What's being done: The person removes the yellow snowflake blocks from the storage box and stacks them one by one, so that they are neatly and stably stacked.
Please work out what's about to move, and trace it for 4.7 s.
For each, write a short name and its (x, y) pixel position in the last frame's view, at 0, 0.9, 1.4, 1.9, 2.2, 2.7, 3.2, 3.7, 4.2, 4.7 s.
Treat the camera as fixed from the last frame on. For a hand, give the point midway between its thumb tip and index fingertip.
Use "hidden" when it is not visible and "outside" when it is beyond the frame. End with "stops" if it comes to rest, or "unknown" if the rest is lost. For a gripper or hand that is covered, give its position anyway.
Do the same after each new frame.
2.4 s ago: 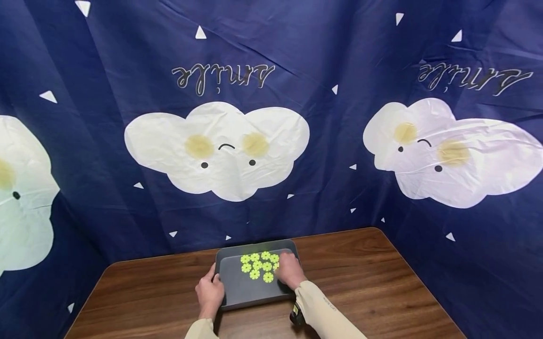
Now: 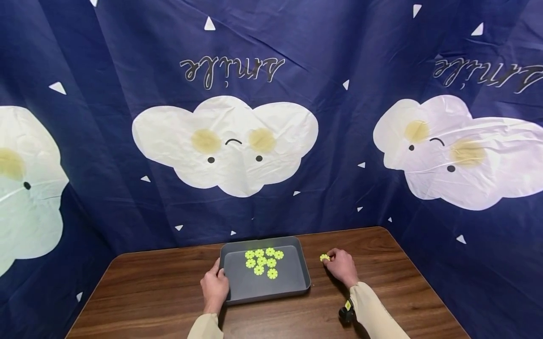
yellow snowflake block: (272, 273) (272, 273) (272, 273) (272, 273) (272, 272) (272, 273) (273, 272) (273, 271) (284, 254) (315, 241)
right hand: (319, 260) (311, 251) (277, 248) (264, 274) (265, 277) (265, 277) (266, 275) (269, 269) (280, 252) (310, 239)

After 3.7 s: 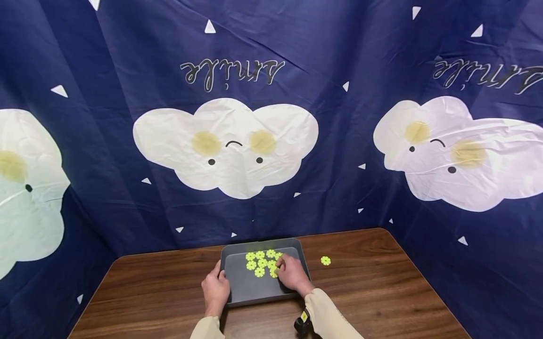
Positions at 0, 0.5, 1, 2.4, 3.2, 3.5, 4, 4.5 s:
yellow snowflake block: (274, 272) (285, 256) (315, 242) (325, 261) stops
right hand: (269, 271) (280, 253) (310, 240) (323, 259) (323, 259) (324, 259) (322, 257) (301, 243)

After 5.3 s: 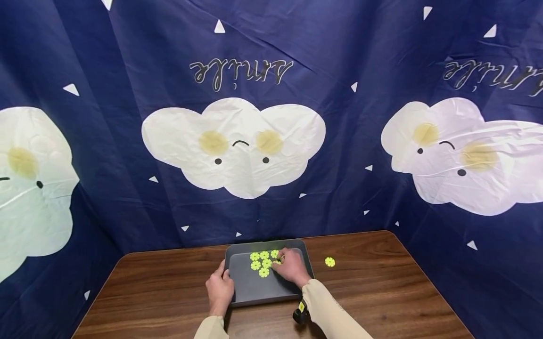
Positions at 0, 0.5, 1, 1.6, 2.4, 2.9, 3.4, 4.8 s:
yellow snowflake block: (276, 263) (276, 264) (276, 264) (277, 265) (279, 261) (292, 242) (317, 236) (329, 260)
right hand: (268, 263) (269, 267) (269, 267) (269, 266) (272, 261) (286, 242) (313, 235) (328, 258)

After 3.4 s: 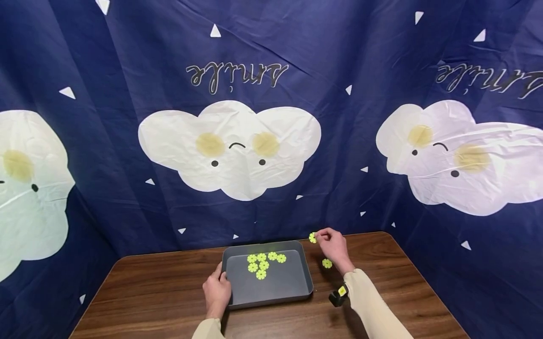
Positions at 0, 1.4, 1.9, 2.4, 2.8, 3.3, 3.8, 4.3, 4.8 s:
yellow snowflake block: (313, 237) (325, 261) stops
right hand: (309, 237) (324, 260) (325, 261) (326, 262) (326, 262) (326, 261) (317, 249) (284, 238) (259, 260)

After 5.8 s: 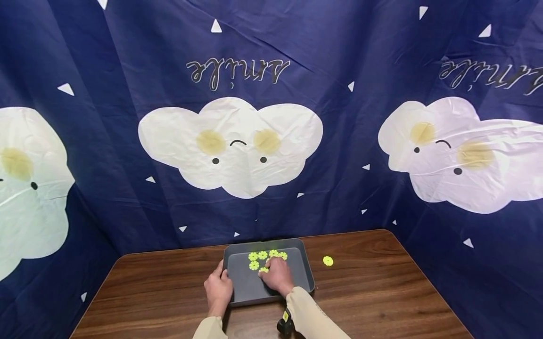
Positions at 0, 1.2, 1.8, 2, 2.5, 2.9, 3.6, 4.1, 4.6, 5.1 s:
yellow snowflake block: (264, 270) (265, 270) (272, 268) (279, 257) (300, 240) (318, 238) (328, 253) (327, 259) stops
right hand: (254, 273) (258, 273) (266, 267) (272, 256) (296, 237) (314, 236) (325, 251) (325, 257) stops

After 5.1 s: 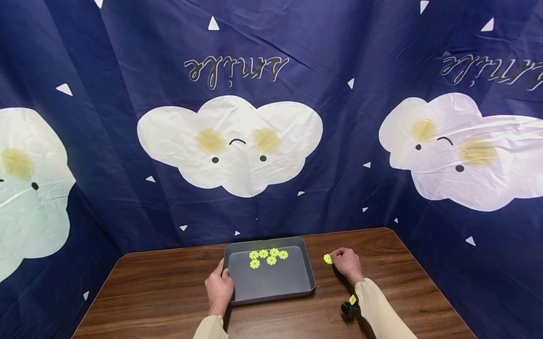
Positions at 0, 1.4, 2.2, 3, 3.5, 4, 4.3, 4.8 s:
right hand: (327, 258) (326, 256) (306, 240) (275, 252) (277, 256) stops

